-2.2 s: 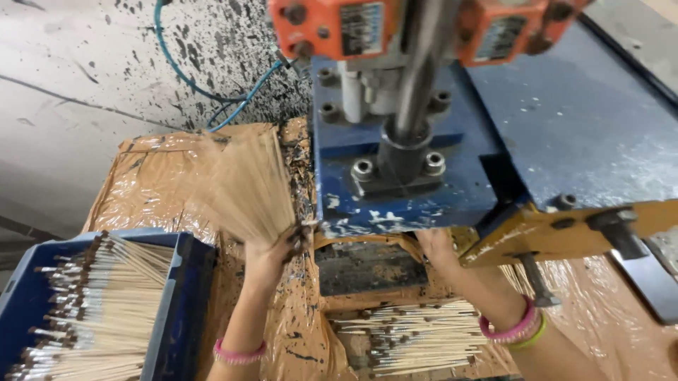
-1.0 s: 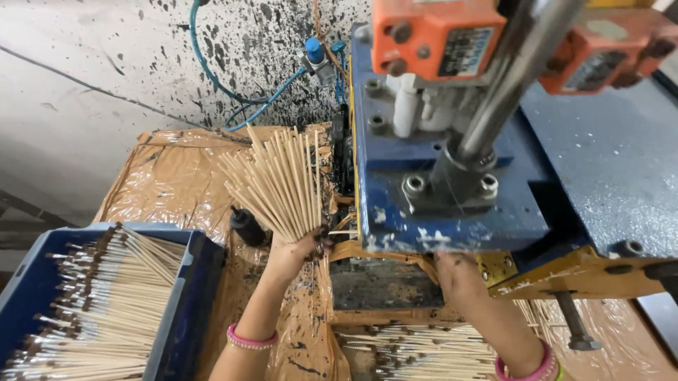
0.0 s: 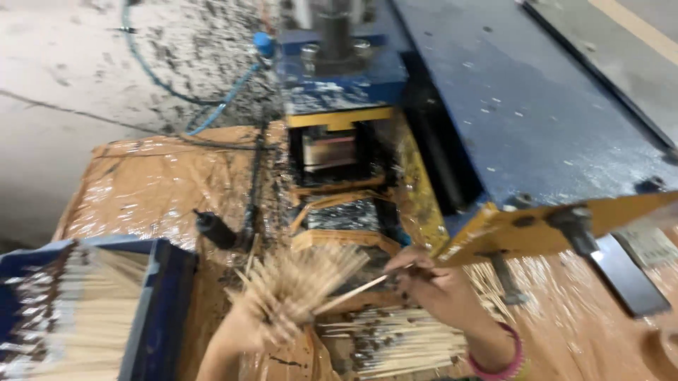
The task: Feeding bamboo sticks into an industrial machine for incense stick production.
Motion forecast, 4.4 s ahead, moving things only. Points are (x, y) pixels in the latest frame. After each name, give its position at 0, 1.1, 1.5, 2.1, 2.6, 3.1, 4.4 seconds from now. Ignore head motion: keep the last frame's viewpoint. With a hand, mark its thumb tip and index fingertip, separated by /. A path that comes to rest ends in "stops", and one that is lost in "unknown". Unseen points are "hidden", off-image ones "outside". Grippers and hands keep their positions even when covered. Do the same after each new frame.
bundle of wooden sticks: (295, 291) (164, 293) (307, 299) (238, 184) (178, 270) (266, 277) (315, 308)
thin wooden stick: hidden hidden (360, 296) (316, 224) hidden hidden hidden
left hand: (293, 332)/(297, 289) (235, 299)/(235, 290) (263, 310)/(264, 295) (284, 222)/(287, 219) (238, 281)/(238, 271) (284, 284)/(282, 269) (290, 344)/(298, 313)
right hand: (399, 283)/(391, 270) (491, 261)/(493, 256) (403, 288)/(395, 275) (409, 244)/(403, 238) (475, 266)/(472, 257) (405, 278)/(396, 263) (402, 288)/(397, 267)

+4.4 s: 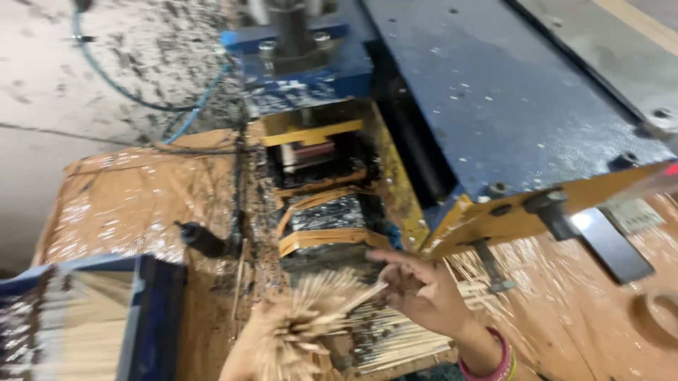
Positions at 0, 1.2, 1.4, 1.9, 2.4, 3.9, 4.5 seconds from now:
bundle of wooden sticks: (309, 317) (188, 270) (192, 321) (211, 219) (223, 203) (212, 199) (217, 307)
thin wooden stick: hidden hidden hidden (318, 249) (294, 235) hidden hidden
left hand: (287, 359)/(292, 325) (245, 289)/(247, 276) (246, 316)/(246, 305) (258, 255)/(261, 251) (271, 240)/(273, 230) (263, 240)/(265, 226) (266, 311)/(267, 304)
right hand: (395, 288)/(387, 267) (472, 252)/(475, 243) (478, 258)/(476, 248) (377, 248)/(362, 237) (393, 240)/(388, 234) (386, 233)/(383, 230) (451, 272)/(442, 264)

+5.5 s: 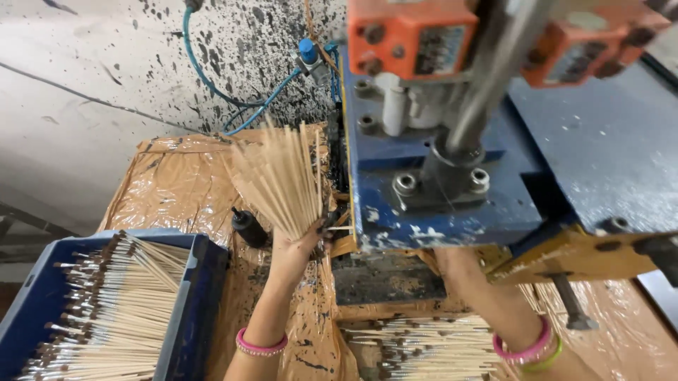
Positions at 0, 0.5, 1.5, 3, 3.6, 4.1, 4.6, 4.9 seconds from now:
bundle of wooden sticks: (282, 186) (224, 295) (284, 186) (267, 189) (247, 302) (251, 284) (257, 319) (321, 339)
thin wooden stick: hidden (296, 277) (345, 230) hidden hidden hidden hidden hidden
thin wooden stick: hidden hidden hidden hidden (333, 278) (321, 247) (362, 278) (393, 303)
left hand: (319, 228)/(319, 219) (267, 318)/(273, 312) (318, 229)/(319, 222) (307, 230)/(309, 219) (294, 308)/(299, 301) (293, 302)/(293, 289) (294, 337)/(291, 326) (335, 355)/(341, 340)
right hand: (439, 247)/(438, 246) (512, 288)/(515, 277) (439, 252)/(438, 252) (434, 249)/(424, 231) (490, 296)/(488, 287) (409, 319)/(393, 286) (410, 328)/(397, 309) (407, 306)/(399, 286)

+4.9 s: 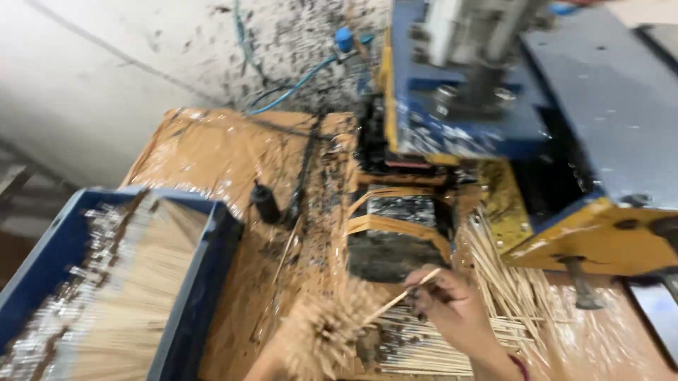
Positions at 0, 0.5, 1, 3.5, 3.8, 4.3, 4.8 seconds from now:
bundle of wooden sticks: (323, 323) (276, 182) (298, 170) hidden (279, 173) (295, 173) (243, 259)
thin wooden stick: (400, 296) (374, 216) (340, 218) hidden hidden hidden hidden
thin wooden stick: hidden hidden hidden (416, 284) (372, 218) (337, 217) hidden
left hand: (335, 340)/(342, 327) (317, 222)/(318, 213) (324, 217)/(328, 210) unknown
right hand: (416, 300)/(411, 278) (428, 237)/(415, 223) (442, 251)/(438, 237) (439, 290)/(435, 277) (423, 241)/(413, 223) (439, 243)/(444, 228) (524, 293)/(528, 287)

